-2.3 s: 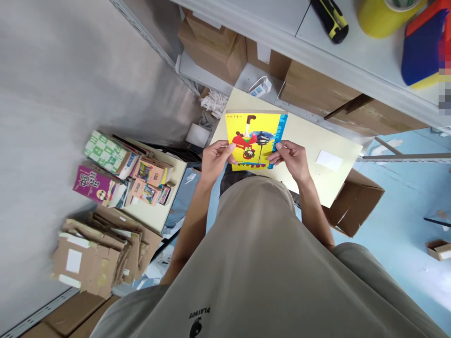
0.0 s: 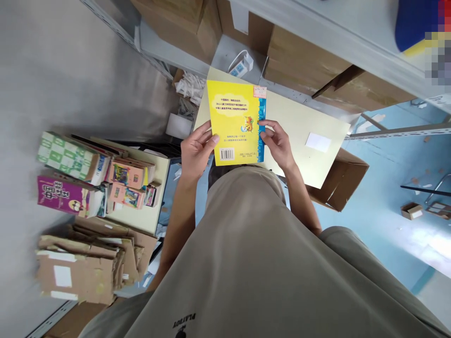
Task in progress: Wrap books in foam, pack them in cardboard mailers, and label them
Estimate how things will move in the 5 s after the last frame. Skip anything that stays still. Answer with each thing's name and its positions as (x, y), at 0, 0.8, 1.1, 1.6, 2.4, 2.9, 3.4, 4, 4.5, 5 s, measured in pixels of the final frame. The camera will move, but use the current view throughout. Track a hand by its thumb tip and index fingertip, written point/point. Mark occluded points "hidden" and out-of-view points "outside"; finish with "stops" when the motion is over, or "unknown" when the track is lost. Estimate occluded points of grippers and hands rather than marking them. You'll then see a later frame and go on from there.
yellow children's book: (237, 123) (233, 124) (224, 126) (225, 108) (221, 111) stops
white foam sheet: hidden hidden hidden hidden hidden (188, 121) (189, 123) (112, 97) (2, 65) hidden
left hand: (220, 136)/(217, 120) (235, 147)/(240, 140) (227, 140)/(231, 134) (214, 134)/(219, 126) (189, 130)/(191, 127) (193, 126)/(193, 126) (200, 133)/(200, 131) (161, 118)/(144, 101) (78, 99)/(89, 103) outside
right hand: (261, 132)/(255, 125) (233, 127)/(235, 130) (232, 117)/(236, 123) (231, 104)/(237, 106) (196, 112)/(200, 112) (207, 118)/(211, 117) (209, 113)/(212, 115) (162, 103)/(162, 109) (95, 54)/(110, 62) unknown

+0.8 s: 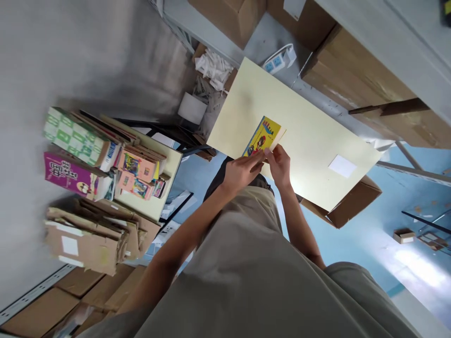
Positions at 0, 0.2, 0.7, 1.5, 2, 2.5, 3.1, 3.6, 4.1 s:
yellow children's book: (262, 139) (250, 135) (253, 110) (248, 115) stops
white foam sheet: hidden hidden hidden hidden (204, 108) (206, 110) (131, 83) (5, 55) hidden
left hand: (259, 164)/(265, 157) (251, 152)/(255, 146) (235, 138)/(242, 130) (207, 123)/(209, 119) (209, 116)/(210, 115) (215, 123)/(216, 121) (180, 107)/(163, 84) (95, 89)/(107, 93) unknown
right hand: (265, 147)/(263, 146) (263, 131)/(263, 134) (262, 110)/(267, 111) (216, 102)/(220, 102) (224, 106)/(228, 106) (228, 101)/(230, 103) (183, 92)/(183, 98) (120, 37)/(137, 48) unknown

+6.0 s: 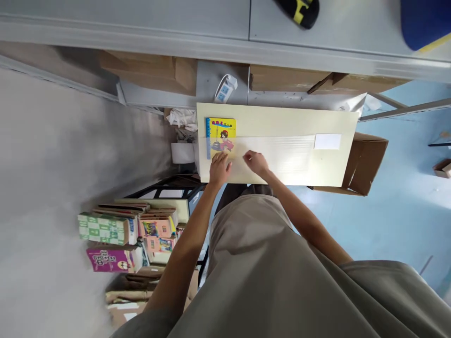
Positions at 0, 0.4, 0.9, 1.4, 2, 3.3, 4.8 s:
yellow children's book: (221, 138) (220, 138) (222, 136) (267, 128) (276, 154) (276, 150) (281, 150)
white foam sheet: (257, 158) (250, 158) (251, 156) (263, 156) (255, 156) (272, 151) (283, 154)
left hand: (229, 163)/(229, 154) (217, 135)/(208, 126) (219, 127)/(211, 125) (258, 124)/(246, 119) (270, 146)/(264, 148) (275, 160)/(265, 151) (284, 160)/(277, 158)
right hand: (247, 156)/(245, 158) (233, 159)/(235, 158) (232, 162)/(233, 163) (266, 150)/(260, 153) (289, 159)/(288, 160) (282, 160)/(276, 160) (281, 145)/(291, 149)

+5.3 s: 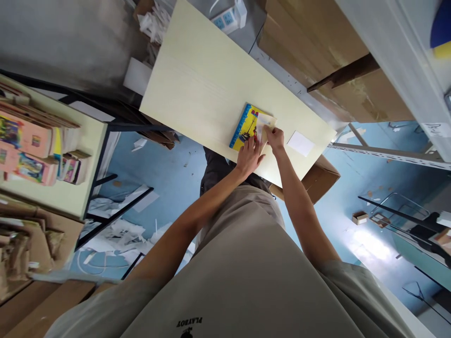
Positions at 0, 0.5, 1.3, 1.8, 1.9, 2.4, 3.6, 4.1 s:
yellow children's book: (252, 131) (251, 129) (228, 120) (220, 122) (219, 121) (213, 117) (219, 117) (219, 117)
white foam sheet: (259, 131) (258, 129) (226, 120) (217, 121) (215, 120) (207, 113) (203, 111) (215, 117)
yellow and black utility knife: hidden hidden hidden outside outside outside (220, 73) (221, 126)
left hand: (262, 151)/(261, 139) (255, 150)/(259, 135) (216, 133)/(219, 133) (204, 136)/(205, 147) (198, 131)/(198, 138) (193, 109)/(207, 101) (192, 98)/(202, 92) (199, 117)/(212, 110)

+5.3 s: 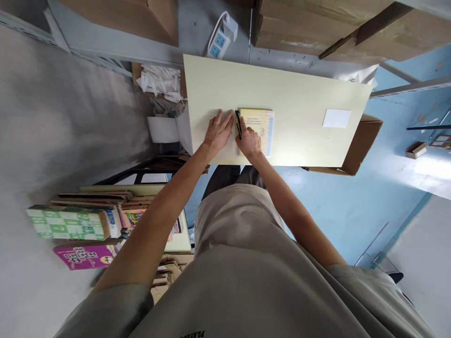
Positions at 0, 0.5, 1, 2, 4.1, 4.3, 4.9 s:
yellow children's book: (256, 131) (256, 131) (256, 131) (256, 131) (275, 136) (273, 135) (326, 129)
white foam sheet: (248, 132) (248, 132) (248, 132) (251, 135) (272, 136) (270, 135) (317, 127)
yellow and black utility knife: (239, 125) (237, 133) (238, 151) (281, 143) outside stops
left hand: (235, 134)/(238, 115) (239, 129)/(239, 117) (240, 131)/(237, 119) (238, 138)/(239, 121) (265, 149)/(263, 144) (267, 142)/(263, 139) (313, 132)/(294, 133)
right hand: (241, 136)/(241, 119) (238, 145)/(240, 124) (237, 165)/(238, 147) (282, 155)/(279, 134) (276, 139)/(280, 140) (273, 138)/(276, 138) (341, 140)/(316, 131)

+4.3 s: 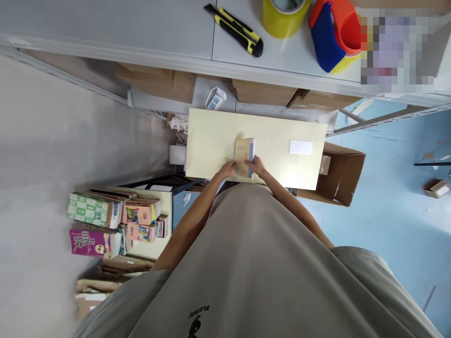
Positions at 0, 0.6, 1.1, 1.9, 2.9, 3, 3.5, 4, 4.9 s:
yellow children's book: (244, 158) (259, 149) (246, 149) (247, 149) (222, 152) (220, 152) (203, 135) (199, 130) (204, 135)
white foam sheet: (244, 158) (258, 149) (246, 149) (249, 149) (222, 152) (220, 152) (203, 135) (198, 130) (204, 135)
left hand: (241, 163)/(240, 161) (245, 150)/(246, 154) (243, 148)/(238, 156) (234, 151)/(235, 151) (217, 151)/(215, 154) (214, 151)/(212, 153) (191, 140)/(193, 135) unknown
right hand: (242, 159)/(246, 160) (264, 156)/(260, 152) (258, 147)/(262, 142) (264, 148)/(261, 155) (224, 157)/(224, 151) (223, 156)/(226, 149) (207, 139)/(213, 139) (204, 141)/(210, 140) (198, 204)/(200, 196)

